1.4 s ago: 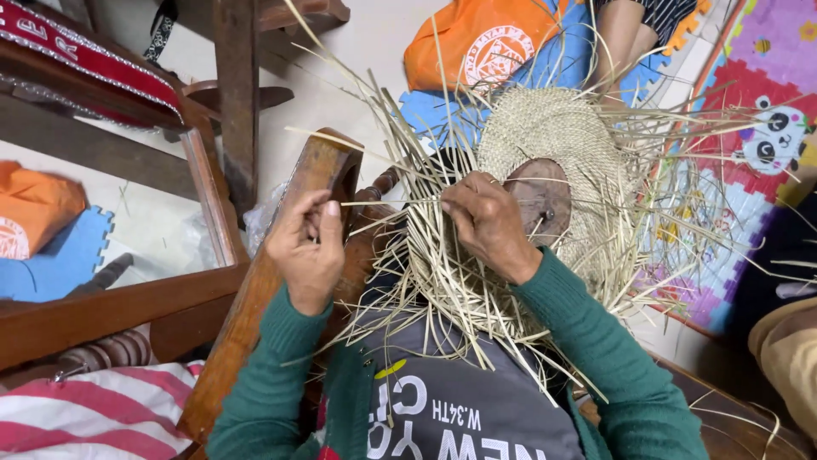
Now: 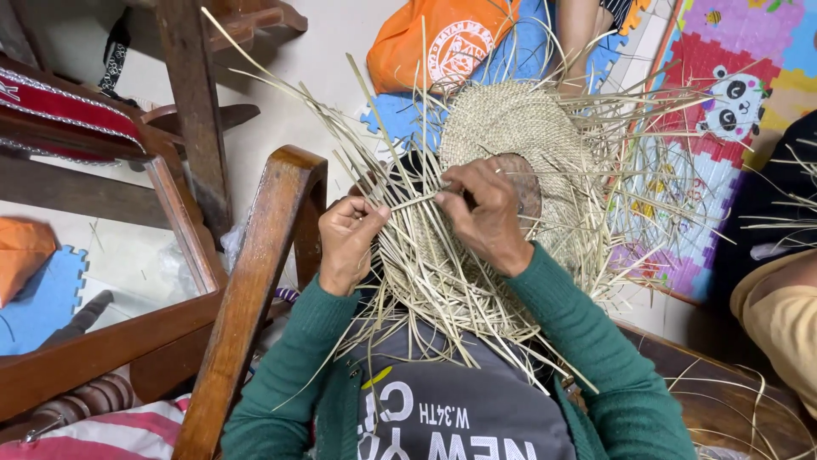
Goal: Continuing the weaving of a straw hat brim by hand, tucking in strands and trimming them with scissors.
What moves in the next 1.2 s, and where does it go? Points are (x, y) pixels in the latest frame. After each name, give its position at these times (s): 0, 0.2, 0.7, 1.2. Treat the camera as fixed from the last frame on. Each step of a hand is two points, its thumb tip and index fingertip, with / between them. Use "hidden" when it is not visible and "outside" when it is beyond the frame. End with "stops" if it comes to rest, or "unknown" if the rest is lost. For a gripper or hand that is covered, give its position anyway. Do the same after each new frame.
thin straw strand: (408, 203) (405, 207) (404, 207) (393, 212)
left hand: (392, 208)/(381, 212) (395, 204)/(388, 204) (392, 202)/(393, 224) (392, 206)/(401, 214)
right hand: (443, 190)/(444, 181) (417, 211)/(425, 198) (416, 211)/(416, 190) (416, 219)/(397, 206)

